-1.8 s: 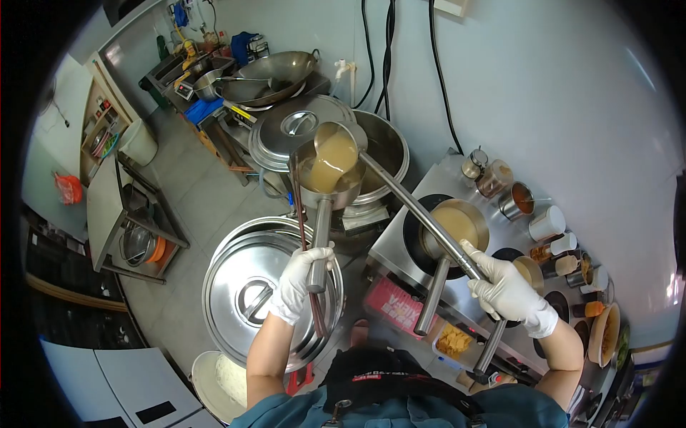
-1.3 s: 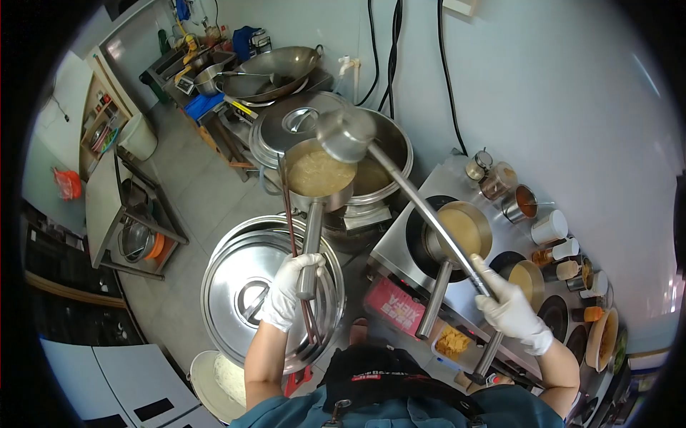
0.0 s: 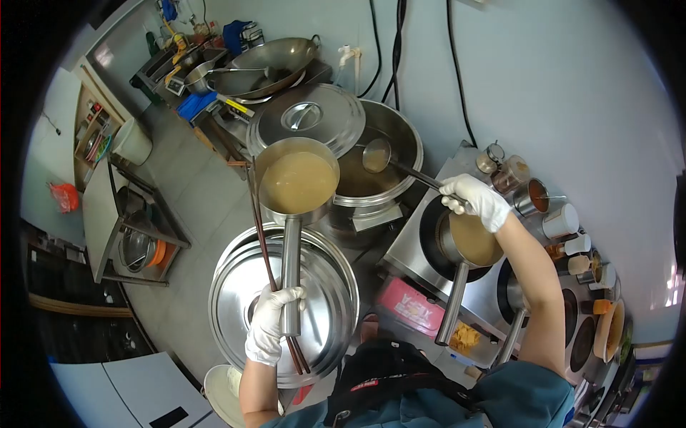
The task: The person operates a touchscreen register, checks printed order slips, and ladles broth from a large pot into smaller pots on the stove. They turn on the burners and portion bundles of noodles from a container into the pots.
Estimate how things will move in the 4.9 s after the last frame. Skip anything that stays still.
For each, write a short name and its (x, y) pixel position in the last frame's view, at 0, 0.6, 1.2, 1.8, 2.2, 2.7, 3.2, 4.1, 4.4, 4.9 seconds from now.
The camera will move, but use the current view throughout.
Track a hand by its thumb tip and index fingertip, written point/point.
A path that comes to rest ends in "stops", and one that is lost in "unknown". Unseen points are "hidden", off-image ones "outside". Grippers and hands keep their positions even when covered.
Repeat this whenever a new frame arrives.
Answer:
long-handled steel ladle: (407, 171) (471, 177) (470, 189) (404, 178) hidden hidden hidden hidden hidden hidden
steel saucepan with long handle: (297, 182) (330, 177) (347, 171) (319, 182) (444, 224) (577, 314) (573, 327) (569, 322) stops
pair of long dark chopsticks: (268, 267) (302, 260) (317, 254) (276, 282) (363, 339) (557, 372) (560, 362) (542, 375) (531, 391) (485, 426)
left hand: (298, 293)/(302, 276) (329, 278)/(333, 273) (345, 270)/(350, 260) (310, 313)/(314, 294) (393, 388)/(384, 352) (540, 408)/(538, 387) (555, 378)/(552, 372) (534, 388)/(526, 387) (523, 401)/(515, 400) (488, 424)/(483, 413)
right hand: (442, 190)/(442, 193) (554, 286)/(543, 249) (552, 307)/(542, 264) (420, 199)/(426, 204) (455, 252)/(437, 258) (522, 399)/(519, 397) (508, 396)/(504, 394) (527, 360)/(523, 357) (524, 359)/(521, 355) (480, 342)/(476, 337)

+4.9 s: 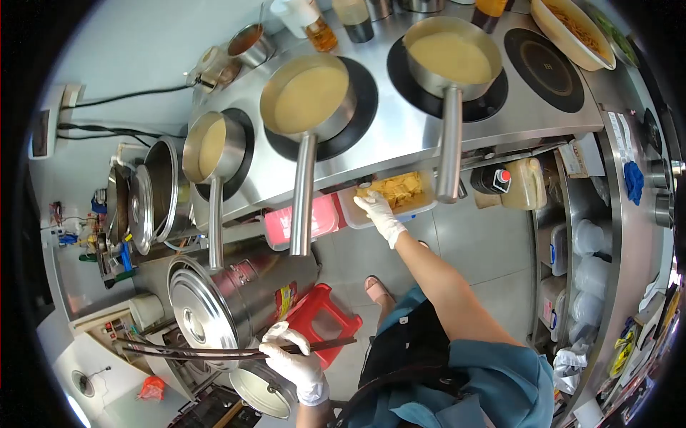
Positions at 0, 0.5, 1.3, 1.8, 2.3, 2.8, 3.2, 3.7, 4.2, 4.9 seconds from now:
pair of long dark chopsticks: (236, 354) (225, 351) (215, 362) (225, 348) (225, 350) (210, 375) (211, 371) (206, 369) (214, 327) (622, 206)
left hand: (261, 348)/(284, 326) (242, 347)/(264, 335) (233, 359)/(254, 350) (239, 346)/(260, 339) (237, 346)/(256, 339) (222, 365)/(240, 355) (221, 363)/(238, 353) (219, 362)/(232, 354) (250, 359)/(277, 351) (622, 259)/(619, 260)
right hand: (353, 199)/(363, 194) (342, 186)/(347, 185) (351, 195)/(349, 192) (344, 186)/(349, 191) (316, 215)/(322, 207) (257, 218)/(263, 213) (250, 216)/(264, 213) (253, 239)/(260, 238) (302, 388)/(299, 359) (601, 294)/(602, 274)

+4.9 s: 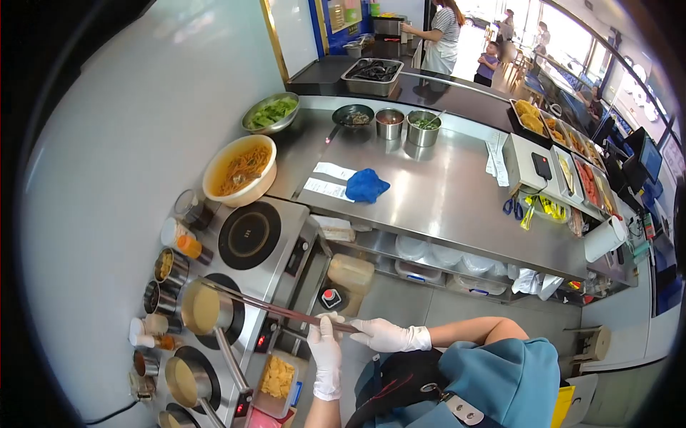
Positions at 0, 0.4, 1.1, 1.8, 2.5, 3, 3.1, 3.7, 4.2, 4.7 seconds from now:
pair of long dark chopsticks: (279, 309) (297, 264) hidden hidden hidden hidden hidden hidden hidden hidden
left hand: (322, 319)/(329, 315) (338, 284)/(344, 277) (242, 186)/(241, 191) (257, 147)/(247, 143) (551, 304)/(555, 299) (603, 283)/(604, 281) (612, 278)/(613, 277) (633, 249)/(633, 247) (637, 236)/(636, 233) (634, 234)/(633, 232)
right hand: (353, 338)/(344, 326) (359, 309)/(348, 287) (383, 224)/(378, 221) (436, 278)/(434, 277) (576, 338)/(579, 334) (644, 299)/(649, 290) (649, 283)/(656, 273) (668, 214)/(670, 209) (659, 167)/(661, 160) (659, 162)/(660, 157)

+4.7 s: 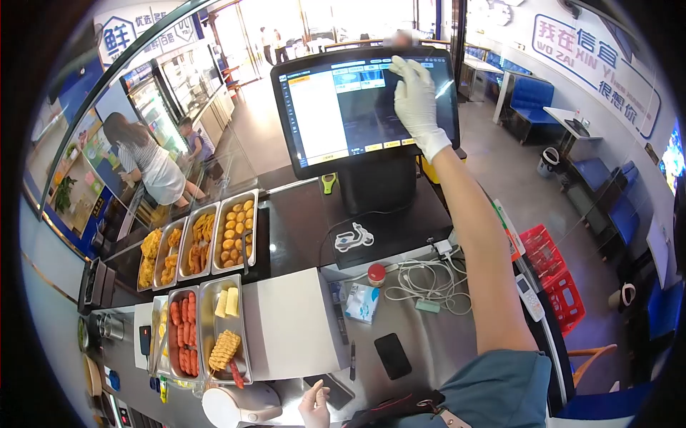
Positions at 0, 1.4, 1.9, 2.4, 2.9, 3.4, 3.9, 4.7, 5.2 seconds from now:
left hand: (321, 390)/(321, 381) (325, 388)/(326, 380) (327, 386)/(329, 379) (327, 385)/(328, 377) (322, 384)/(323, 376) (320, 385)/(321, 376) (326, 398)/(324, 390) outside outside
right hand: (402, 82)/(395, 61) (391, 146)/(384, 125) (382, 161)/(374, 142) (390, 152)/(386, 133) (341, 106)/(329, 86) (367, 127)/(361, 105) (329, 360)/(316, 360) (151, 421)/(153, 411) (190, 330)/(199, 321)

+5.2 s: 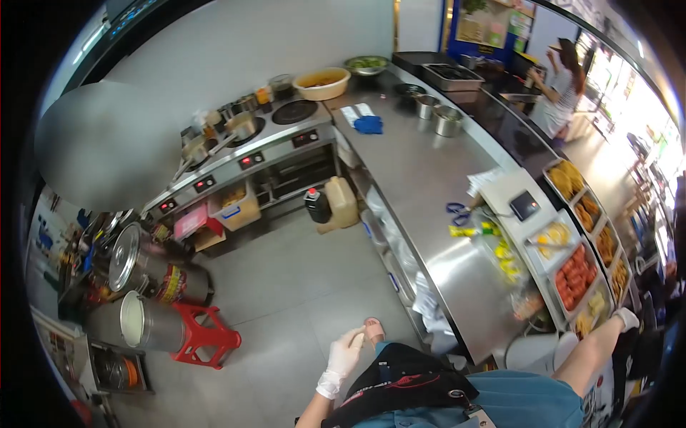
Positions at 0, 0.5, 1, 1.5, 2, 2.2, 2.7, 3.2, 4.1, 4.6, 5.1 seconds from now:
bundle of white rice noodles: hidden hidden hidden hidden hidden hidden hidden hidden hidden (155, 323) (106, 305)
left hand: (360, 337)/(363, 331) (271, 230)/(275, 229) (241, 164)/(244, 168) (256, 206)/(257, 211) (294, 244)/(294, 243) (304, 272)/(304, 265) (250, 355)/(255, 359) (215, 402)/(221, 402) (122, 331)/(122, 329) (158, 324)/(160, 324) (102, 307)/(102, 305)
right hand: (624, 315)/(625, 317) (507, 109)/(503, 104) (306, 132)/(304, 136) (324, 173)/(327, 176) (433, 208)/(434, 207) (443, 202)/(440, 203) (234, 278)/(232, 286) (163, 356)/(171, 363) (117, 314)/(120, 317) (144, 276)/(146, 282) (128, 273)/(130, 279)

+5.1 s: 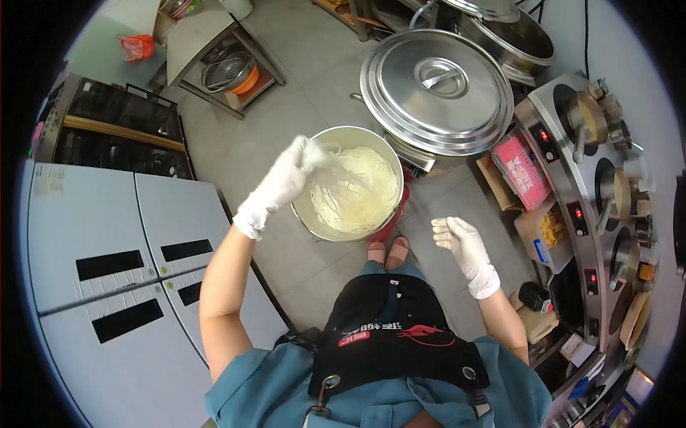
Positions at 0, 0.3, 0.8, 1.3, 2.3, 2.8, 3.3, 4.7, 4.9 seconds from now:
bundle of white rice noodles: (334, 174) (242, 136) (239, 90) (326, 168) (242, 59) (323, 110) (355, 181) (340, 183) (350, 195)
left hand: (316, 161)/(320, 148) (207, 94)/(222, 76) (138, 58)/(169, 36) (317, 158)/(330, 145) (189, 9)/outside (321, 76)/(324, 39) (335, 167)/(330, 158) (338, 178)/(347, 174) (346, 192)/(347, 192)
right hand: (450, 218)/(437, 223) (412, 196)/(402, 198) (295, 198)/(292, 178) (331, 150)/(342, 144) (278, 184)/(308, 125) (370, 150)/(352, 150) (407, 172)/(405, 171) (346, 181)/(357, 179) (366, 191)/(372, 184)

